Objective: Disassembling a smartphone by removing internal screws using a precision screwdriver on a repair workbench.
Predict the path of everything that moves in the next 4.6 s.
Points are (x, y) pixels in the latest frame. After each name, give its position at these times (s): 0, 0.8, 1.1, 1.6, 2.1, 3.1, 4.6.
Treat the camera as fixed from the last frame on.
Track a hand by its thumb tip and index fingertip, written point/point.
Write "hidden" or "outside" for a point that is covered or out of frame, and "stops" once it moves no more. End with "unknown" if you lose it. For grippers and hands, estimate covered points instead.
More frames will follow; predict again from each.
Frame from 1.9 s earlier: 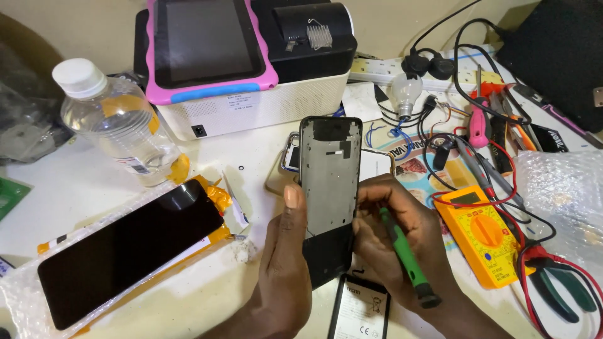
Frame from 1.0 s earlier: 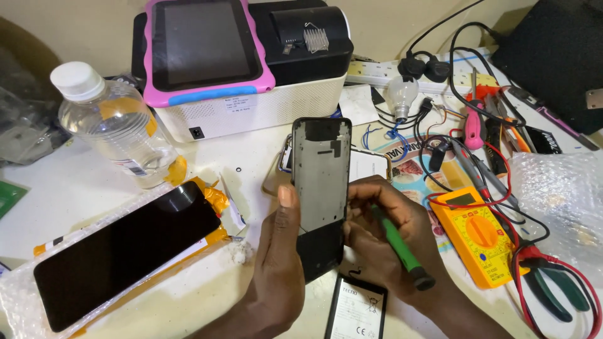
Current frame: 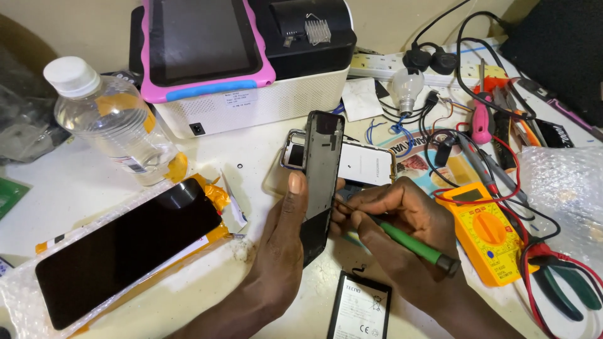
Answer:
green precision screwdriver: (403, 238) (402, 243) (401, 251) (393, 257) (388, 256) (369, 266) (410, 246)
left hand: (294, 176)/(345, 178) (284, 174)/(343, 184) (284, 173)/(345, 185) (273, 172)/(338, 179) (279, 172)/(339, 180) (285, 174)/(341, 180) (286, 173)/(341, 181)
right hand: (356, 219)/(366, 217) (355, 225)/(363, 226) (360, 236)/(364, 233) (352, 230)/(358, 226) (348, 230)/(355, 227) (340, 230)/(349, 235) (359, 224)/(369, 229)

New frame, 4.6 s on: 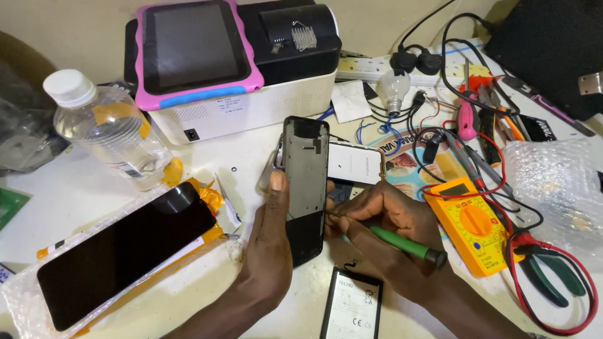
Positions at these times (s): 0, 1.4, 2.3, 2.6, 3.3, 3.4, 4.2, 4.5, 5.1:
grey and black smartphone chassis: (305, 192) (301, 192) (305, 193) (297, 187) (309, 194) (313, 196) (306, 192) (332, 189) (281, 177)
green precision screwdriver: (394, 239) (402, 233) (401, 232) (421, 220) (358, 246) (351, 244) (377, 226) (369, 239) (436, 199)
left hand: (273, 174)/(328, 181) (268, 178)/(329, 183) (270, 175)/(332, 183) (262, 177)/(326, 177) (277, 185)/(331, 178) (283, 186)/(328, 171) (271, 180)/(296, 168) (310, 209)/(348, 187) (243, 162)/(313, 160)
right hand: (345, 221)/(355, 225) (347, 216)/(357, 219) (348, 215)/(358, 218) (361, 201)/(369, 199) (328, 212)/(336, 216) (335, 212)/(345, 217) (330, 209)/(329, 203) (337, 211)/(354, 223) (409, 178)/(415, 205)

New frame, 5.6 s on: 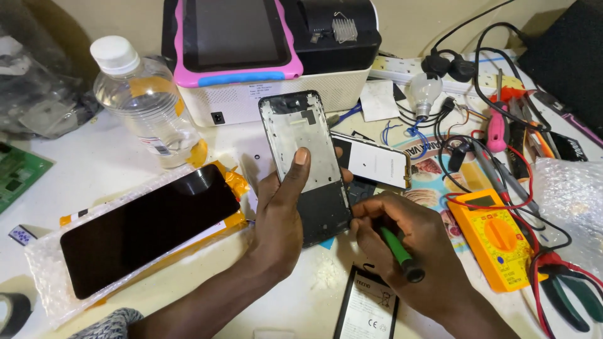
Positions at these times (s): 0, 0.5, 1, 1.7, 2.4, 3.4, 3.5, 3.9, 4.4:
grey and black smartphone chassis: (307, 170) (317, 180) (311, 174) (328, 173) (336, 174) (330, 173) stops
green precision screwdriver: (393, 246) (396, 244) (422, 241) (405, 242) (397, 254) (397, 258) (395, 264) (388, 277) (396, 260)
left hand: (302, 152)/(322, 147) (316, 166)/(303, 162) (307, 160)/(301, 158) (313, 151)/(347, 159) (323, 158)/(351, 167) (316, 155)/(350, 170) (317, 156)/(352, 168) (317, 154)/(352, 167) (315, 156)/(349, 164)
right hand: (356, 224)/(350, 221) (361, 213)/(378, 243) (384, 219)/(364, 211) (360, 232)/(370, 229) (354, 243)/(367, 246) (349, 248)/(362, 248) (346, 247)/(365, 250) (344, 253)/(356, 260) (355, 246)/(360, 243)

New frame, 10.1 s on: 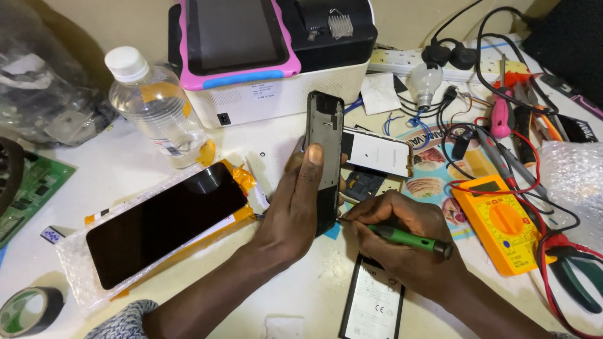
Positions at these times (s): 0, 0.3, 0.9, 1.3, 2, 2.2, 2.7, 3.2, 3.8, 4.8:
grey and black smartphone chassis: (325, 164) (320, 164) (322, 167) (320, 167) (317, 168) (319, 170) (327, 180) (335, 187) (317, 174) (347, 176)
green precision screwdriver: (400, 237) (417, 231) (406, 226) (410, 233) (415, 231) (400, 232) (406, 233) (415, 232) (408, 237) (384, 249)
left hand: (310, 147)/(343, 161) (303, 150)/(339, 154) (288, 153)/(355, 146) (283, 155)/(356, 150) (290, 161)/(351, 150) (294, 163)/(347, 151) (300, 167)/(339, 160) (339, 199)/(349, 172) (298, 171)/(333, 154) (338, 189)/(357, 194)
right hand: (358, 228)/(364, 225) (368, 216)/(372, 214) (357, 208)/(353, 219) (364, 202)/(362, 215) (367, 201)/(359, 198) (361, 207)/(357, 207) (364, 199)/(371, 222) (370, 197)/(381, 225) (360, 212)/(354, 207) (359, 203)/(373, 215)

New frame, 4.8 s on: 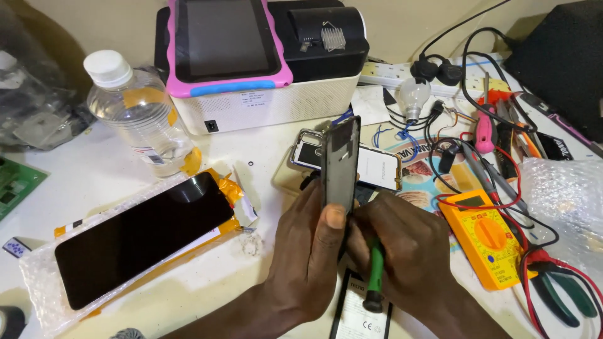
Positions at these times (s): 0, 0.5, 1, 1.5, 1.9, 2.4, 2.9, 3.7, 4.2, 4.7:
grey and black smartphone chassis: (339, 193) (304, 180) (296, 182) (294, 182) (324, 200) (292, 185) (292, 184) (316, 199) (298, 187) (292, 182)
green precision screwdriver: (375, 266) (425, 238) (396, 243) (393, 247) (380, 273) (483, 216) (407, 248) (396, 267) (506, 214) (421, 247)
left hand: (331, 208)/(349, 211) (290, 183)/(324, 158) (306, 209)/(293, 195) (311, 215)/(301, 165) (333, 236)/(335, 183) (304, 215)/(297, 188) (307, 211)/(301, 197) (327, 232)/(332, 181) (277, 171)/(339, 162) (282, 188)/(318, 168)
right hand: (350, 219)/(364, 231) (384, 205)/(387, 227) (345, 226)/(349, 234) (347, 228)/(345, 231) (355, 245)/(371, 262) (445, 183)/(444, 208) (358, 224)/(356, 231) (370, 256)/(377, 258) (462, 195)/(458, 214) (363, 226)/(361, 230)

